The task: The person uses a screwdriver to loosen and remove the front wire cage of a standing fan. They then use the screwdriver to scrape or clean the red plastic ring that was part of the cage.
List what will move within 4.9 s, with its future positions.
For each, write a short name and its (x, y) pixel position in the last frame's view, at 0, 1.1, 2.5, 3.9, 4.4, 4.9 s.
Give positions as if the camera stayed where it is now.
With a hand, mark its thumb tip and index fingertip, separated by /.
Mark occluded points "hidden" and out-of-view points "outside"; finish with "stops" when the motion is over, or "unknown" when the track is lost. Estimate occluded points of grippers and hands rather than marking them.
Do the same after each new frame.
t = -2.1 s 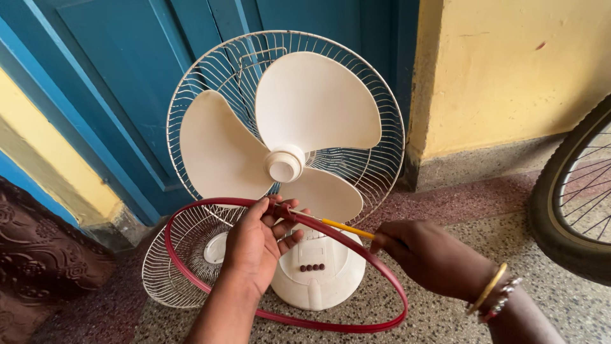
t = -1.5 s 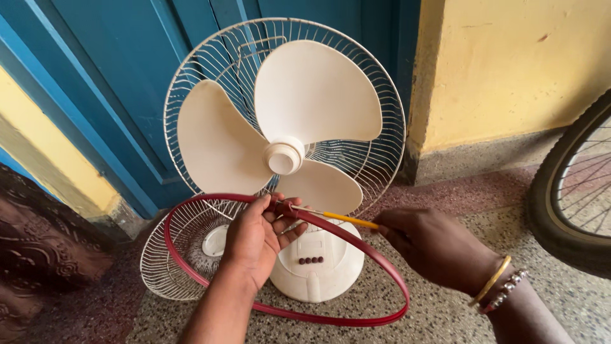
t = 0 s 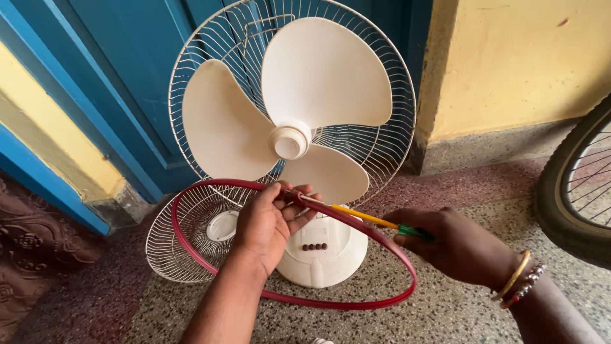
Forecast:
red plastic ring: (296, 196) (289, 198) (285, 203) (291, 204) stops
left hand: (276, 183)/(286, 189) (273, 187)/(284, 191) (266, 192)/(277, 197) (274, 196)/(287, 198) stops
right hand: (391, 239)/(378, 220) (392, 229)/(391, 214) (391, 233)/(396, 234) (397, 237)/(410, 232) (404, 230)/(412, 221) (402, 230)/(408, 222)

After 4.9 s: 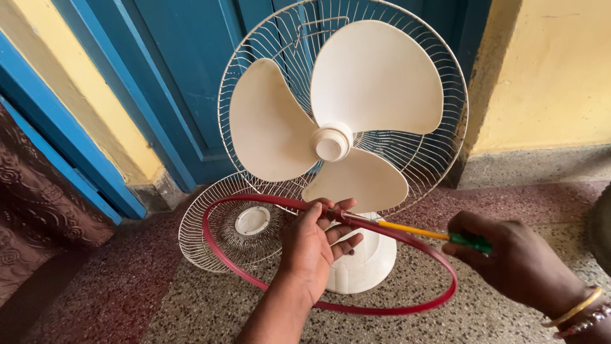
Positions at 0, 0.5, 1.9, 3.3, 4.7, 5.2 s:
right hand: (445, 249)/(452, 241) (447, 246)/(452, 235) (444, 252)/(449, 258) (453, 246)/(454, 255) (453, 248)/(459, 240) (449, 242)/(450, 235)

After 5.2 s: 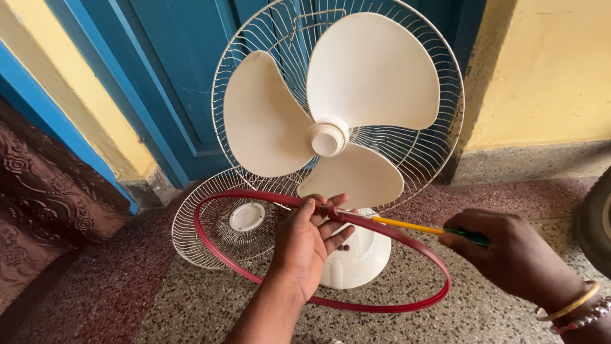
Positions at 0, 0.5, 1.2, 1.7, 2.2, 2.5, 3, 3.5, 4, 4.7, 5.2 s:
red plastic ring: (326, 210) (324, 210) (326, 214) (325, 214) (324, 212) (325, 212) (325, 209) (334, 211) (326, 207) (330, 217) (311, 256)
yellow and green screwdriver: (415, 226) (414, 226) (419, 230) (417, 230) (416, 228) (415, 230) (411, 231) (415, 226) (447, 211) (408, 203) (424, 199)
left hand: (309, 198)/(325, 203) (308, 200)/(323, 205) (310, 204)/(325, 208) (308, 204)/(323, 208) (308, 202)/(321, 205) (309, 199)/(323, 203) (308, 198)/(324, 204) (317, 200)/(332, 204) (341, 203)/(358, 208) (381, 220)/(397, 218) (413, 233)/(408, 213)
right hand: (441, 238)/(443, 231) (446, 235)/(446, 233) (441, 244)/(448, 234) (443, 248)/(451, 240) (439, 242)/(443, 231) (446, 246)/(447, 242) (436, 254)/(447, 249) (434, 242)/(442, 232) (426, 241)/(433, 224) (399, 235)/(408, 215) (413, 235)/(410, 213)

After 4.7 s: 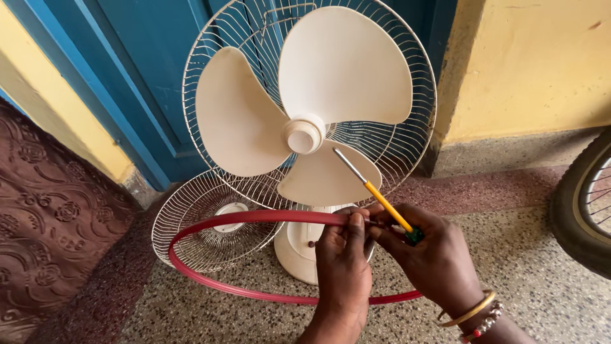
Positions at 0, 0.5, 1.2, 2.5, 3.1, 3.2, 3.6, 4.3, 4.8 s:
red plastic ring: (305, 217) (287, 256) (270, 227) (264, 188) stops
yellow and green screwdriver: (382, 200) (398, 195) (395, 184) (374, 211) (373, 221) (374, 220) (374, 220) (375, 222) (368, 226)
left hand: (356, 217)/(372, 215) (386, 229)/(382, 209) (381, 224)/(377, 213) (281, 180)/(294, 188) (279, 179)/(291, 185) (280, 180)/(291, 185) stops
right hand: (374, 231)/(383, 212) (388, 231)/(385, 210) (382, 232)/(381, 225) (395, 237)/(390, 211) (394, 238)/(391, 219) (394, 238)/(393, 220) (394, 238)/(392, 222) (395, 240)/(395, 227) (390, 249)/(398, 247)

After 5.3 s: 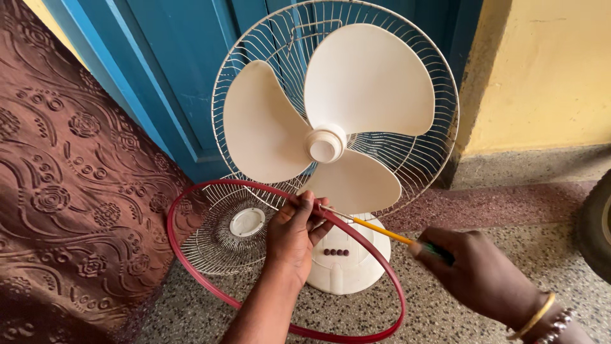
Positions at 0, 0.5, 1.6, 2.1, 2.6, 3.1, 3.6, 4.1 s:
yellow and green screwdriver: (390, 234) (394, 230) (401, 224) (398, 226) (400, 226) (401, 226) (404, 230) (409, 231)
left hand: (308, 194)/(316, 198) (311, 188)/(318, 195) (317, 186)/(323, 192) (316, 186)/(322, 191) (316, 187)/(322, 191) (316, 189)/(321, 193) (320, 192)/(325, 200) (324, 192)/(330, 199)
right hand: (420, 251)/(426, 261) (425, 242)/(429, 251) (427, 239)/(431, 236) (428, 242)/(433, 245) (430, 243)/(436, 245) (429, 240)/(430, 237) (427, 247)/(434, 238) (432, 245)/(432, 235)

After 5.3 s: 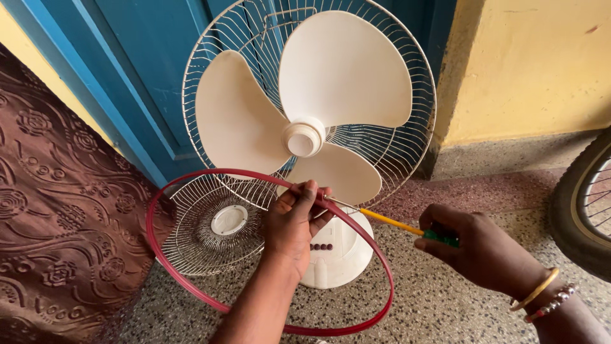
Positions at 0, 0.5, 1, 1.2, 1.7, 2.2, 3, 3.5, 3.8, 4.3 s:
red plastic ring: (283, 183) (283, 184) (289, 181) (291, 181) (309, 180) (317, 181) (289, 205) (296, 190) (298, 187) (293, 191)
yellow and green screwdriver: (393, 223) (398, 223) (405, 221) (419, 222) (420, 189) (408, 193) (424, 193) (404, 197) (405, 195) (397, 220)
left hand: (311, 185)/(315, 191) (316, 187)/(320, 193) (324, 186)/(329, 194) (332, 188)/(336, 196) (380, 204)/(378, 213) (383, 209)/(391, 203) (398, 224)/(405, 210) (391, 213)/(399, 201) (388, 213)/(394, 199) (383, 219)/(374, 195)
right hand: (416, 244)/(427, 230) (420, 242)/(426, 231) (427, 237)/(432, 227) (430, 241)/(445, 231) (391, 225)/(393, 218) (398, 226)/(396, 221) (414, 227)/(407, 220) (406, 226)/(407, 215) (404, 221)/(406, 214) (403, 227)/(404, 213)

